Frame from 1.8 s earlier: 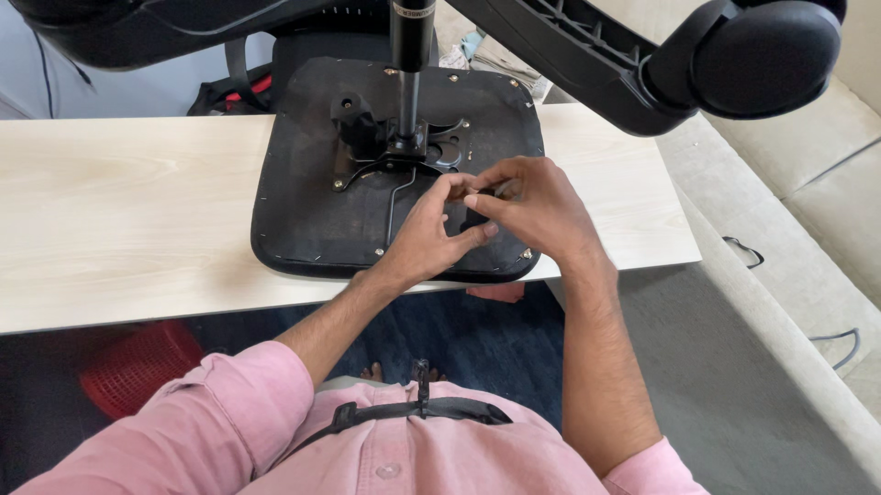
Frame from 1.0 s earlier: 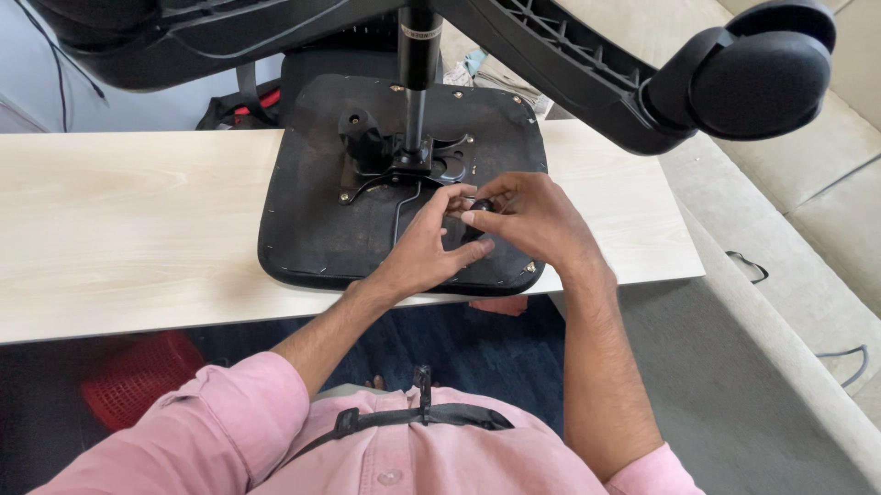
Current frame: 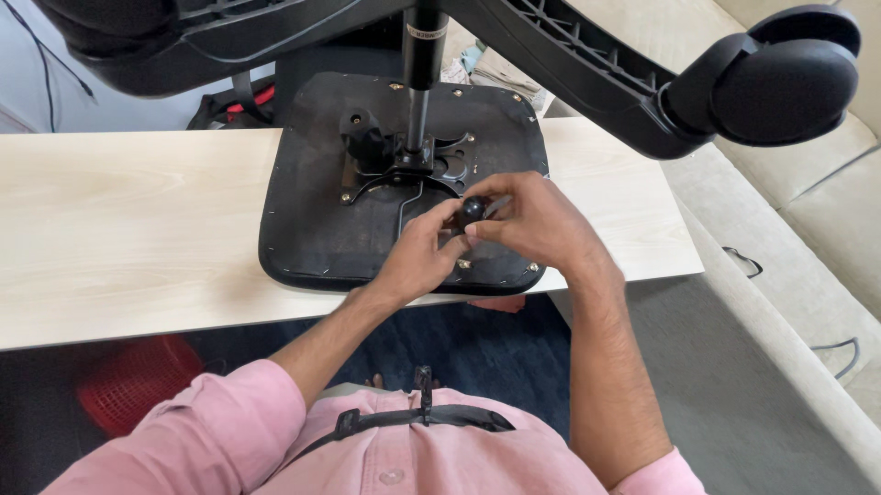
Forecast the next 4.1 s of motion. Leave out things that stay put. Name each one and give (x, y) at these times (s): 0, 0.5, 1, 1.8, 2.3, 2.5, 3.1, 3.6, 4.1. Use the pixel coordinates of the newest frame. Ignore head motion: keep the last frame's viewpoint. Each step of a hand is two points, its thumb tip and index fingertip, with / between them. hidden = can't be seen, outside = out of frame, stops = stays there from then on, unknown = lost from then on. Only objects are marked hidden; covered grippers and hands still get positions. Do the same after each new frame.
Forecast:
black-handled screwdriver: (471, 214) (396, 213) (365, 212) (363, 233) (373, 225) stops
left hand: (481, 238)/(480, 212) (411, 236)/(408, 204) (383, 232)/(375, 205) (381, 248)/(374, 218) (381, 250)/(372, 219) (386, 251)/(373, 227) (391, 256)/(369, 220) (399, 257)/(383, 232) (383, 253)/(372, 217)
right hand: (473, 234)/(473, 203) (401, 232)/(391, 197) (365, 225)/(360, 192) (349, 251)/(335, 229) (354, 238)/(350, 211) (358, 241)/(362, 215) (354, 236)/(354, 221) (360, 239)/(371, 224) (354, 246)/(341, 220)

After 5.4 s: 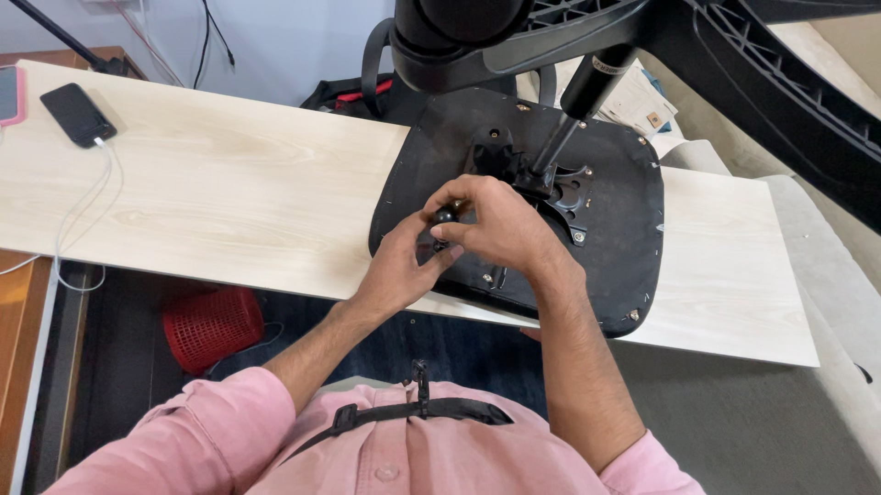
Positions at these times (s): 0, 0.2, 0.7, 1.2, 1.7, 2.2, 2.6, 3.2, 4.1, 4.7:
left hand: (460, 250)/(453, 220) (454, 243)/(450, 218) (462, 246)/(458, 221) (455, 245)/(449, 218) (456, 252)/(446, 222) (447, 248)/(449, 214) (452, 245)/(451, 209) (460, 254)/(451, 218) (456, 239)/(459, 203) (458, 246)/(454, 210)
right hand: (432, 234)/(428, 210) (433, 240)/(431, 205) (438, 239)/(428, 215) (435, 228)/(436, 193) (433, 238)/(442, 212) (426, 243)/(419, 220) (425, 237)/(420, 212) (441, 234)/(450, 214) (442, 224)/(434, 200) (441, 225)/(452, 205)

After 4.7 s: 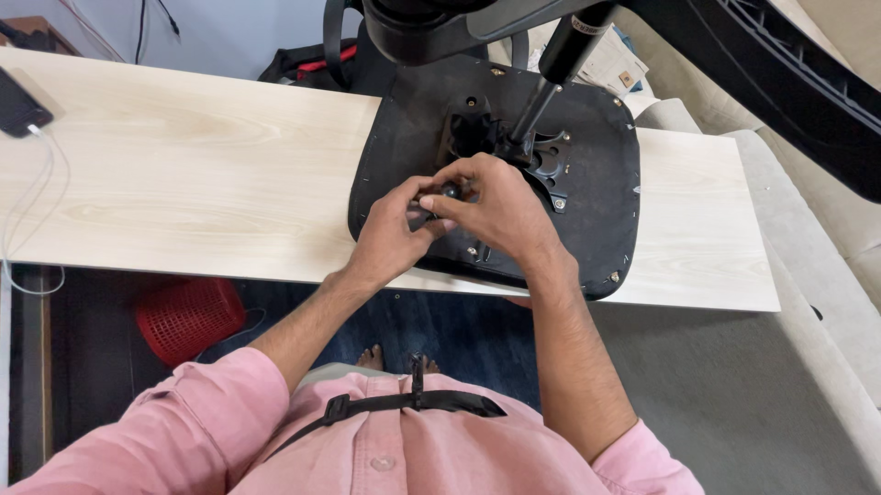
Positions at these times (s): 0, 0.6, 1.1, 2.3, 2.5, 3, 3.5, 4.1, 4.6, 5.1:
left hand: (449, 226)/(443, 188) (457, 230)/(448, 182) (456, 234)/(445, 185) (453, 225)/(440, 181) (447, 223)/(436, 173) (445, 227)/(433, 185) (452, 229)/(444, 186) (451, 224)/(437, 175) (449, 218)/(440, 177) (447, 215)/(441, 168)
right hand: (430, 205)/(441, 183) (438, 208)/(438, 182) (429, 211)/(438, 192) (419, 207)/(418, 178) (431, 205)/(429, 177) (438, 205)/(447, 187) (424, 195)/(433, 176) (436, 197)/(435, 176) (426, 198)/(431, 174) (428, 192)/(419, 170)

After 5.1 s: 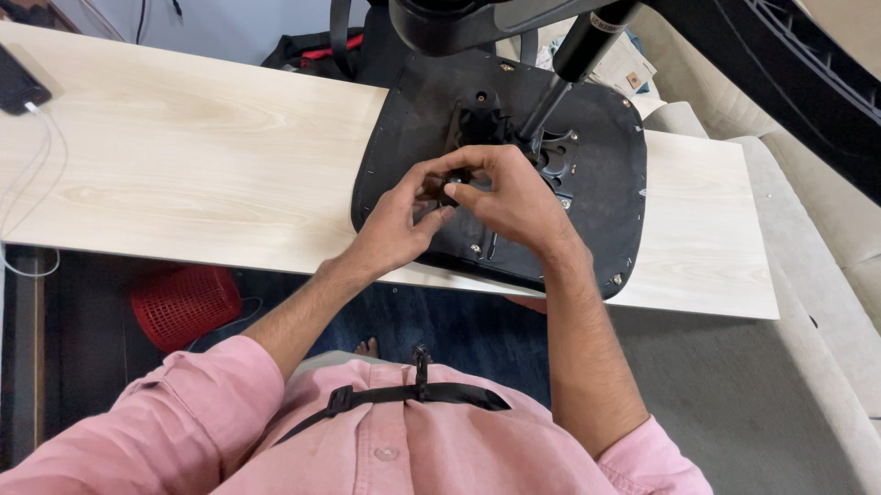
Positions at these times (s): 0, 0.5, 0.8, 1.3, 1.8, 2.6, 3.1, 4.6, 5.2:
left hand: (455, 213)/(451, 165) (458, 224)/(445, 175) (456, 216)/(449, 169) (470, 226)/(452, 165) (464, 215)/(459, 167) (462, 208)/(457, 159) (463, 215)/(448, 153) (456, 203)/(454, 150) (464, 217)/(457, 164)
right hand: (438, 188)/(429, 165) (436, 204)/(442, 183) (436, 190)/(430, 169) (443, 185)/(452, 175) (438, 192)/(444, 172) (443, 186)/(440, 168) (446, 183)/(449, 166) (432, 193)/(431, 167) (438, 199)/(448, 174)

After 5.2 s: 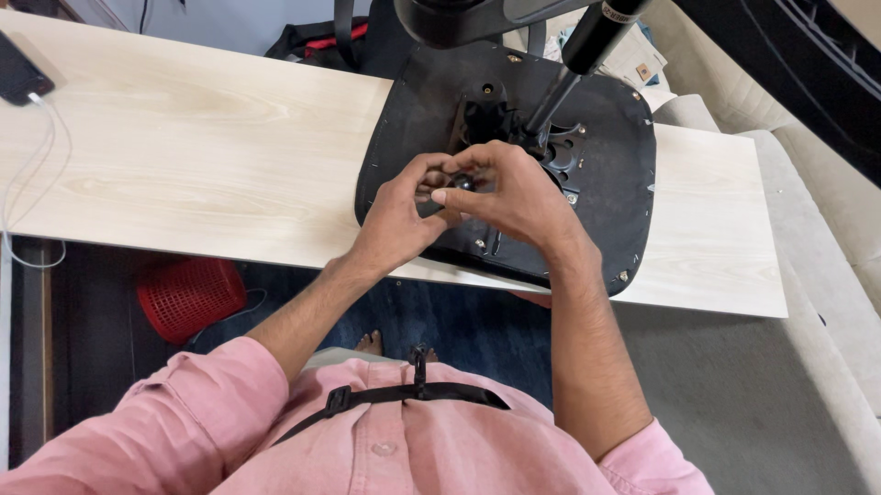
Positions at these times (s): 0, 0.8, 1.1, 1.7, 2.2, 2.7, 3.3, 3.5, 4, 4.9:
black-handled screwdriver: (461, 186) (458, 179) (457, 184) (456, 191) (459, 189) (449, 189) (459, 188) (466, 188) (454, 186) (450, 201)
left hand: (466, 217)/(459, 163) (458, 201)/(453, 151) (466, 208)/(457, 156) (468, 217)/(447, 151) (462, 217)/(441, 159) (462, 216)/(447, 163) (469, 220)/(457, 162) (468, 210)/(461, 160) (465, 210)/(459, 156) (462, 226)/(444, 172)
right hand: (439, 198)/(449, 173) (438, 188)/(443, 154) (446, 190)/(448, 169) (448, 203)/(446, 179) (440, 193)/(454, 175) (433, 193)/(436, 169) (441, 199)/(445, 170) (439, 201)/(442, 173) (441, 192)/(437, 166) (449, 205)/(455, 182)

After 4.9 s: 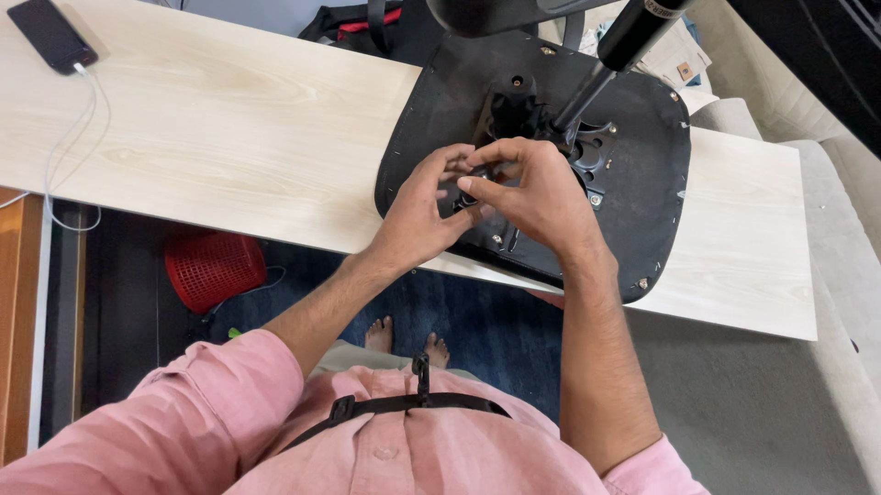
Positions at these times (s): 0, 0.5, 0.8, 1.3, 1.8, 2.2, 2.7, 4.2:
left hand: (482, 212)/(467, 155) (482, 209)/(475, 159) (481, 215)/(470, 156) (484, 214)/(478, 159) (483, 208)/(481, 151) (487, 209)/(486, 152) (495, 214)/(484, 149) (480, 214)/(477, 156)
right hand: (470, 189)/(478, 166) (460, 190)/(467, 171) (466, 188)/(475, 173) (461, 192)/(475, 185) (455, 188)/(456, 159) (462, 187)/(459, 163) (473, 169)/(481, 157) (458, 188)/(451, 163)

